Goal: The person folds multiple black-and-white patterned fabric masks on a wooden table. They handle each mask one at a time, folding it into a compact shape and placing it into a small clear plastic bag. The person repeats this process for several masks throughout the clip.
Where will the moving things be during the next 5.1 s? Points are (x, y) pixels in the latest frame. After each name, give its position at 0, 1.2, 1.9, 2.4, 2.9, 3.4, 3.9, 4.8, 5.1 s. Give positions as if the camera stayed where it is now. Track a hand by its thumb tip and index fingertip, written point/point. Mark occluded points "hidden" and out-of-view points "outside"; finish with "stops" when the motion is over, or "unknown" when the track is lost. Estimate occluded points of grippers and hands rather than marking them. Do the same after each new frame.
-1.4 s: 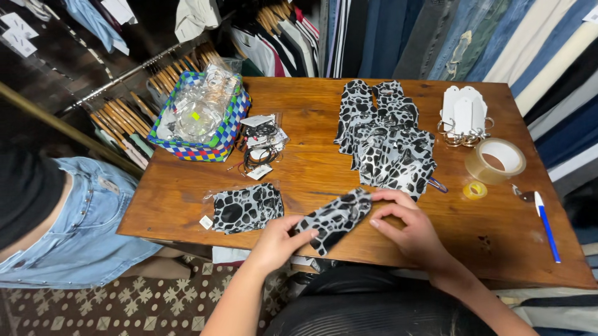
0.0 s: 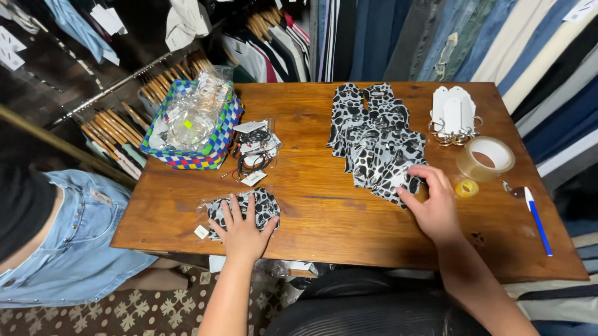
black-and-white spotted pouch: (245, 214) (254, 230) stops
black-and-white spotted pouch: (396, 181) (369, 214) (374, 223) (369, 228) (355, 216) (342, 214) (350, 221) (383, 193) (368, 201)
white card of gold earrings in clear packet: hidden hidden hidden hidden hidden hidden hidden (248, 160) (271, 175)
left hand: (277, 217)/(253, 196) (357, 234)/(353, 230) (361, 239)/(367, 233) (365, 234)/(360, 225) (331, 214)/(332, 216) (315, 215)/(317, 216) (319, 218)/(320, 219) (223, 163)/(225, 160) (256, 176)/(242, 162)
right hand: (398, 187)/(409, 172) (367, 229)/(373, 186) (371, 221)/(365, 211) (372, 222)/(366, 212) (383, 222)/(382, 210) (377, 226)/(374, 217) (374, 227)/(375, 227) (411, 212)/(408, 212) (397, 219)/(394, 219)

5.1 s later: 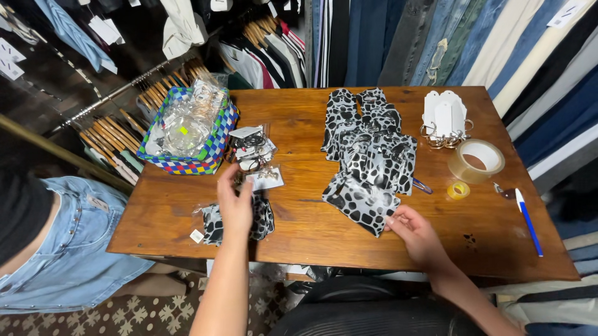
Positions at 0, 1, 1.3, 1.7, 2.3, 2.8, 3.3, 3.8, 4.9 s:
black-and-white spotted pouch: (362, 203) (344, 220) (341, 220) (340, 225) (343, 205) (338, 212) (327, 249) (231, 213) (238, 217)
left hand: (250, 179)/(237, 165) (319, 211)/(313, 208) (309, 204)/(310, 207) (308, 207)/(309, 204) (317, 223)/(320, 224) (308, 218)/(301, 197) (323, 225)/(323, 224) (201, 221)/(200, 223) (263, 224)/(242, 200)
right hand: (391, 220)/(387, 220) (371, 224)/(370, 223) (373, 219)/(369, 220) (374, 219)/(374, 224) (372, 224)/(367, 219) (367, 227)/(375, 228) (362, 231)/(361, 232) (370, 228)/(371, 228) (387, 184)/(406, 162)

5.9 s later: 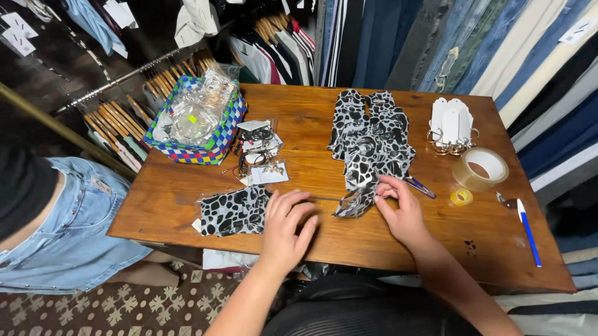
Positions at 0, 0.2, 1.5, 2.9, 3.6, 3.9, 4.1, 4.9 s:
black-and-white spotted pouch: (358, 199) (352, 209) (345, 226) (339, 205) (357, 195) (355, 197) (351, 196) (320, 213)
left hand: (317, 218)/(316, 206) (333, 211)/(334, 207) (351, 234)/(341, 227) (310, 199)/(313, 199) (243, 158)/(242, 160) (244, 161)/(235, 155) (280, 176)/(272, 166) (301, 220)/(309, 213)
right hand: (376, 198)/(380, 176) (373, 203)/(374, 183) (365, 215)/(362, 201) (354, 230)/(354, 232) (378, 220)/(372, 221) (378, 221)/(373, 222) (372, 223)/(367, 223) (344, 232)/(341, 228)

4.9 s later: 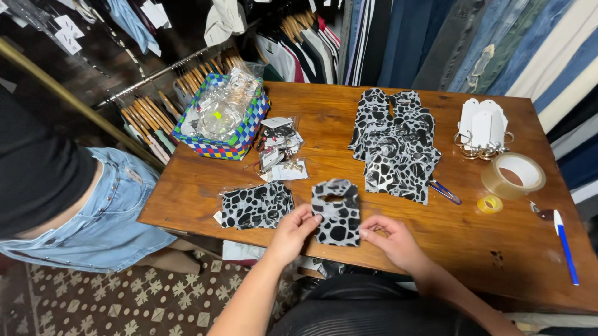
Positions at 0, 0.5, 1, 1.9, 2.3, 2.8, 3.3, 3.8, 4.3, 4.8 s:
black-and-white spotted pouch: (336, 214) (258, 207) (266, 205) (258, 206) stops
black-and-white spotted pouch: hidden hidden (412, 179) (412, 179) (408, 183) (375, 205) (367, 220) (361, 228) (360, 224) (359, 220)
left hand: (318, 219)/(326, 213) (237, 192)/(239, 200) (261, 198)/(259, 186) (285, 200)/(282, 184) (304, 203)/(303, 186) (345, 208)/(344, 195) (349, 207)/(350, 213) (343, 223)/(345, 226) (353, 222)/(356, 213) (354, 221)/(350, 218)
right hand: (360, 234)/(358, 230) (374, 235)/(369, 231) (379, 229)/(375, 224) (409, 191)/(437, 162) (412, 187)/(417, 186) (384, 209)/(385, 205) (377, 225)/(375, 220) (373, 228)/(372, 223) (374, 227)/(374, 219) (390, 210)/(386, 207)

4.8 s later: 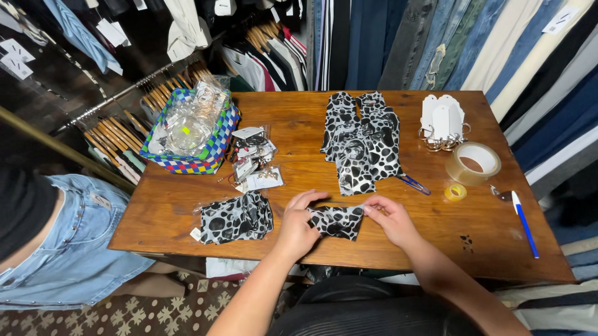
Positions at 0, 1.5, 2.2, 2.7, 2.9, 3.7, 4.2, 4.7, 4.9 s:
black-and-white spotted pouch: (335, 222) (353, 188) (332, 225) (326, 250) (320, 249) (234, 213) (231, 217) stops
small clear packet with silver jewelry: hidden (277, 157) (292, 154) stops
left hand: (331, 224)/(328, 221) (279, 170)/(273, 159) (332, 215)/(329, 217) (332, 223)/(328, 224) (322, 221)/(317, 225) (204, 227)/(188, 221) (269, 211)/(257, 192) (268, 217)/(255, 196) (267, 217)/(257, 198)
right hand: (365, 208)/(361, 207) (380, 196)/(377, 195) (349, 216)/(351, 210) (336, 226)/(335, 224) (346, 219)/(346, 223) (359, 223)/(357, 224) (361, 224)/(359, 227) (357, 222)/(354, 221) (360, 199)/(364, 185)

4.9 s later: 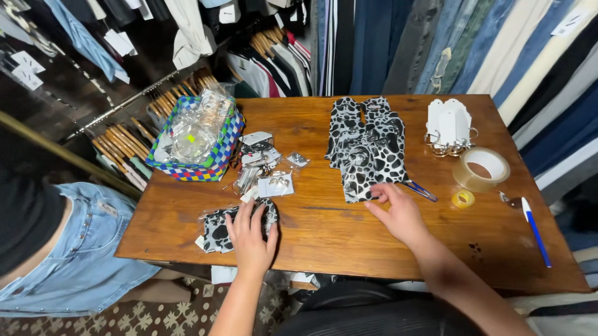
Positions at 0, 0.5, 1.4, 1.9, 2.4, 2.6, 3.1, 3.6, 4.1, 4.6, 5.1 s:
black-and-white spotted pouch: (385, 165) (385, 164) (344, 203) (343, 207) (344, 212) (343, 212) (342, 213) (340, 210) (345, 209) (343, 201) (351, 185)
white jewelry card in clear sleeve: hidden hidden hidden hidden hidden hidden hidden hidden hidden (315, 203) (303, 199)
left hand: (274, 224)/(264, 206) (322, 220)/(320, 199) (329, 205)/(327, 211) (338, 211)/(338, 205) (337, 213)/(334, 212) (335, 213)/(332, 212) (336, 216)/(334, 214) (330, 213)/(329, 208) (327, 210)/(326, 209) (305, 206)/(307, 203) (288, 203)/(289, 203)
right hand: (368, 206)/(372, 191) (366, 195)/(376, 172) (362, 205)/(359, 201) (362, 208)/(357, 206) (361, 210)/(356, 207) (360, 211)/(355, 208) (358, 212)/(354, 209) (357, 213)/(355, 211) (360, 210)/(360, 205) (365, 204)/(363, 196) (369, 198)/(368, 197)

